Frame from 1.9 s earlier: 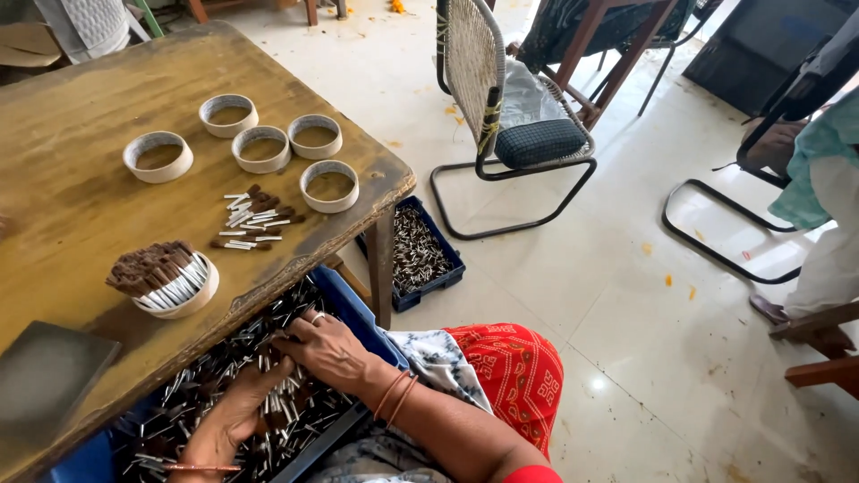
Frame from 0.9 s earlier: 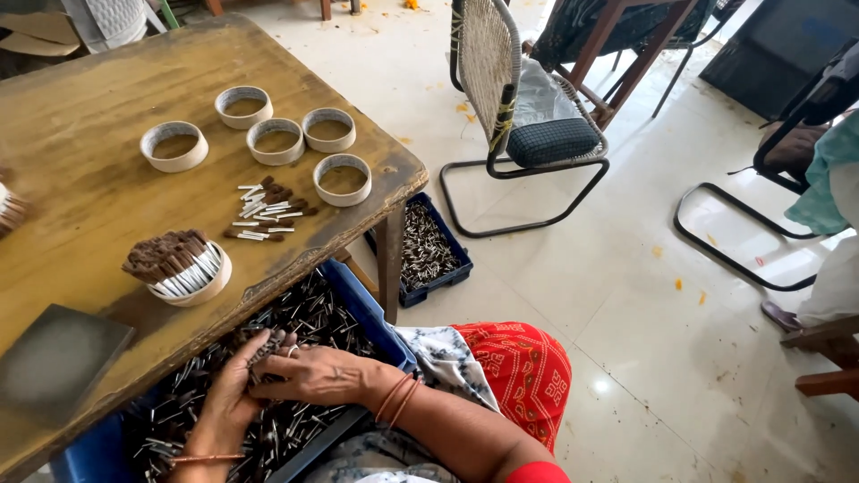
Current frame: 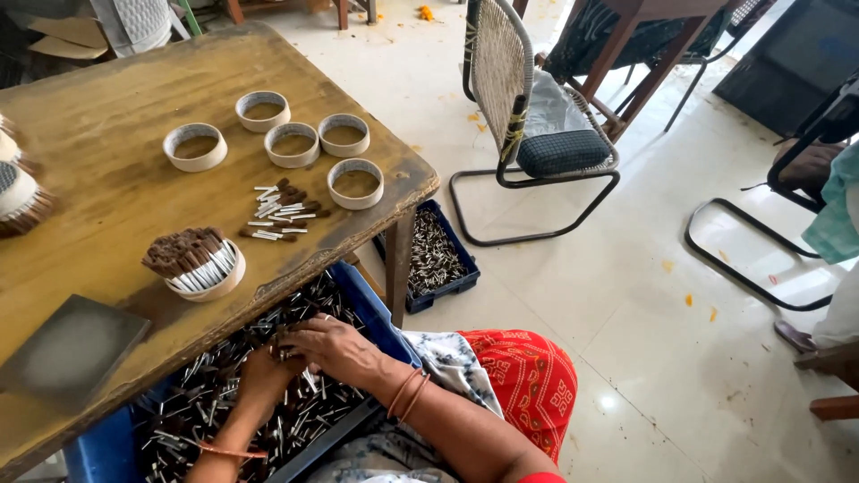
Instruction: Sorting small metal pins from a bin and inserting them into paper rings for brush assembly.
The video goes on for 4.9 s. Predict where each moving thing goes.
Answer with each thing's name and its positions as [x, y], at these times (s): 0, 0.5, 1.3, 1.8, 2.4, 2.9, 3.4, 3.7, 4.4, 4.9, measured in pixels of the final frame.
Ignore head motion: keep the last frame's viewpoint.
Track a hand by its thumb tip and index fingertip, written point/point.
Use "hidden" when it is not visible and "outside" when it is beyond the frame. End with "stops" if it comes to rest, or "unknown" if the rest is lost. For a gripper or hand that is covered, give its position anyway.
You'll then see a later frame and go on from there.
left hand: [307, 361]/[303, 348] [286, 340]/[297, 334] [306, 363]/[304, 343] [284, 343]/[293, 333] [304, 360]/[291, 338] [307, 360]/[298, 349] [279, 329]/[281, 323] [306, 356]/[313, 344] [276, 319]/[302, 329] [318, 354]/[314, 328]
right hand: [301, 354]/[282, 335] [309, 352]/[292, 335] [300, 351]/[288, 344] [278, 396]/[260, 343] [293, 359]/[274, 338] [299, 364]/[279, 353] [296, 357]/[281, 343] [286, 382]/[264, 346] [286, 365]/[274, 353] [277, 375]/[262, 321]

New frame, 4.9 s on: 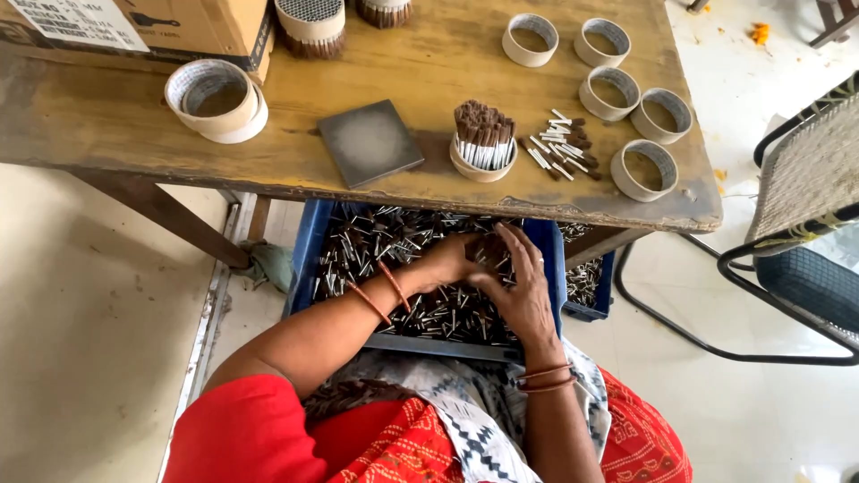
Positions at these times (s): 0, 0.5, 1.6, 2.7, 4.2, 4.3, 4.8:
bunch of metal pins with brown bristles: [490, 254] [470, 242] [482, 248] [478, 245] [479, 252] [477, 255] [479, 269]
left hand: [492, 282]/[500, 259] [489, 244]/[490, 247] [492, 271]/[498, 249] [488, 268]/[491, 247] [490, 262]/[498, 246] [492, 254]/[500, 244] [490, 294]/[505, 277]
right hand: [473, 276]/[498, 228] [487, 267]/[483, 254] [496, 257]/[499, 241] [487, 265]/[485, 250] [503, 261]/[507, 249] [506, 257]/[510, 245] [466, 286]/[480, 233]

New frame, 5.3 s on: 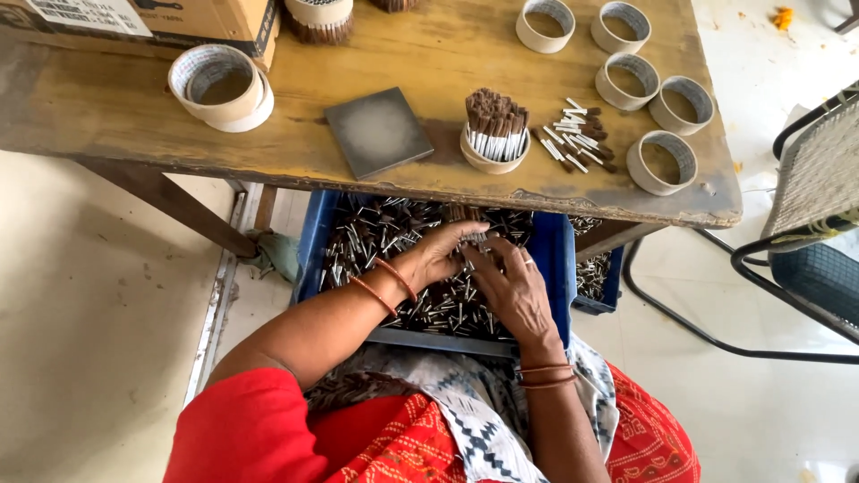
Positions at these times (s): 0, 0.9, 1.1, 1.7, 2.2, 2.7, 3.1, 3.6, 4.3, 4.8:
bunch of metal pins with brown bristles: [471, 237] [494, 250] [485, 235] [477, 236] [483, 244] [488, 263] [489, 263] [488, 269] [503, 260] [515, 253]
left hand: [486, 225]/[488, 231] [502, 273]/[512, 246] [501, 259]/[507, 241] [495, 240]/[499, 239] [503, 246]/[501, 232] [498, 280]/[509, 253] [500, 275]/[511, 256] [500, 281]/[510, 269] [505, 286]/[523, 220] [515, 287]/[530, 229]
right hand: [477, 275]/[469, 250] [475, 276]/[509, 214] [505, 253]/[512, 234] [488, 264]/[497, 249] [525, 248]/[533, 245] [465, 287]/[490, 223] [471, 283]/[494, 226] [465, 285]/[484, 226] [512, 247]/[510, 240] [535, 243]/[534, 237]

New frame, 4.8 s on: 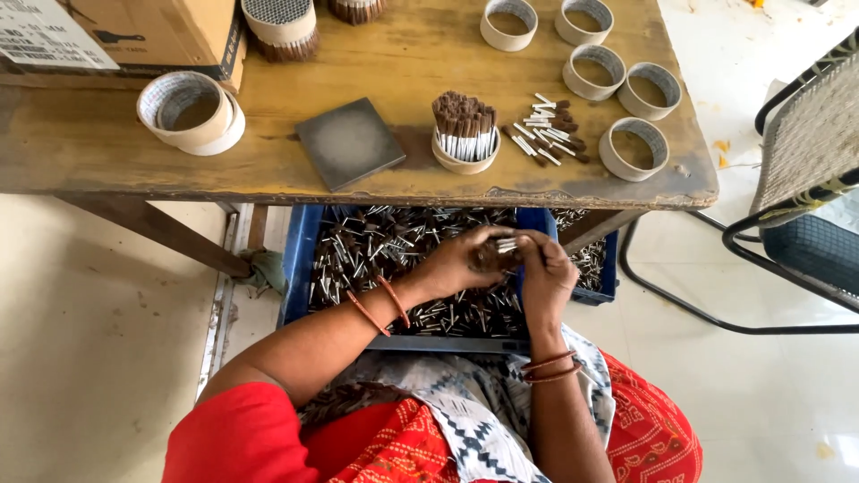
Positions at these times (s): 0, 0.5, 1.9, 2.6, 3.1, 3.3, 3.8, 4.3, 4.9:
bunch of metal pins with brown bristles: [498, 251] [474, 246] [478, 245] [459, 239] [456, 238] [458, 237] [467, 259] [471, 265] [489, 259]
left hand: [501, 285]/[511, 226] [481, 264]/[483, 243] [482, 259]/[480, 216] [477, 236]/[481, 231] [471, 227]/[474, 229] [470, 226]/[473, 230] [484, 249]/[487, 234] [488, 280]/[496, 274] [489, 278]/[497, 216]
right hand: [518, 240]/[516, 234] [474, 260]/[478, 242] [480, 256]/[486, 233] [467, 268]/[478, 240] [464, 283]/[455, 256] [481, 272]/[472, 256] [452, 284]/[468, 229] [458, 288]/[465, 229] [461, 277]/[494, 232]

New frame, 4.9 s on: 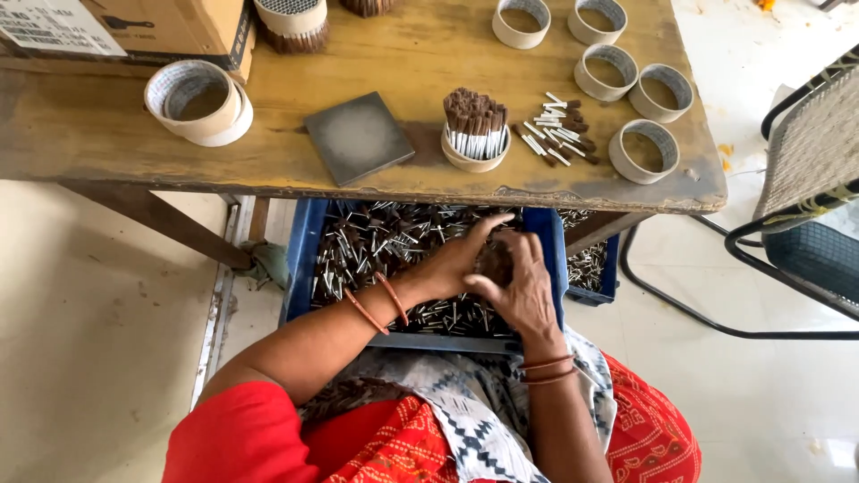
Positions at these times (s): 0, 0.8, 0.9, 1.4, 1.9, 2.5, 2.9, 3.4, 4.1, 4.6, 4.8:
bunch of metal pins with brown bristles: [494, 259] [481, 122] [479, 127] [476, 121] [483, 133] stops
bunch of metal pins with brown bristles: hidden hidden hidden hidden hidden [468, 262] [469, 258] [465, 235] [463, 247] [475, 252] [461, 253]
left hand: [493, 279]/[503, 216] [486, 159]/[462, 29] [484, 160]/[460, 34] [483, 168]/[463, 35] [401, 317]/[457, 266] [472, 272]/[479, 256] [478, 280]/[477, 258] [485, 242]/[487, 247] [490, 244]/[489, 245] [490, 273]/[487, 258] [486, 232]/[491, 246]
right hand: [466, 277]/[500, 233] [467, 99]/[466, 85] [467, 107]/[472, 99] [457, 124]/[476, 47] [563, 239]/[546, 243] [537, 252]/[536, 249] [476, 272]/[476, 238] [484, 255]/[488, 246] [489, 262]/[490, 256] [516, 248]/[511, 235] [470, 263]/[471, 251]

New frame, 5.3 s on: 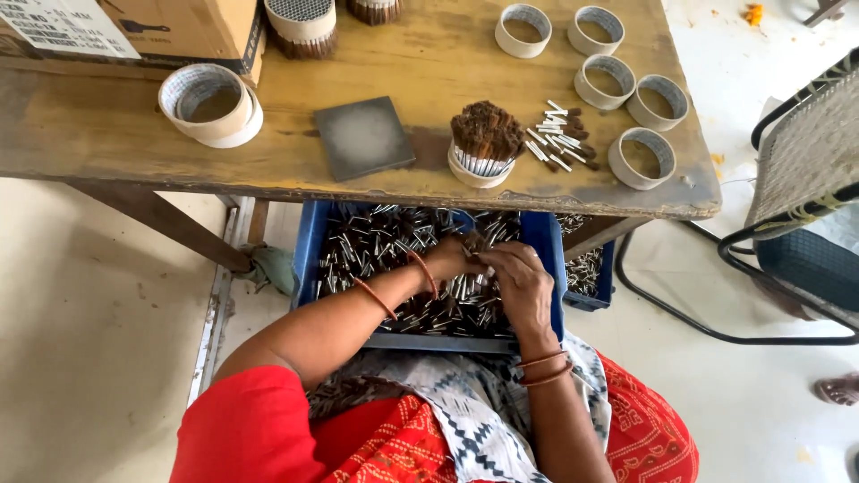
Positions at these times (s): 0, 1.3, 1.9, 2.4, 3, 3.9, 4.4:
bunch of metal pins with brown bristles: [474, 251] [464, 257] [462, 255] [470, 258] [481, 245] [475, 249] [479, 232]
left hand: [490, 272]/[485, 253] [484, 239]/[488, 239] [477, 239]/[482, 236] [481, 228]/[488, 238] [489, 272]/[489, 243] [489, 272]/[486, 250] [488, 234]/[495, 233]
right hand: [497, 263]/[487, 252] [468, 276]/[473, 260] [460, 292]/[479, 240] [492, 266]/[492, 251] [487, 264]/[501, 231] [488, 264]/[485, 241] [470, 272]/[474, 257]

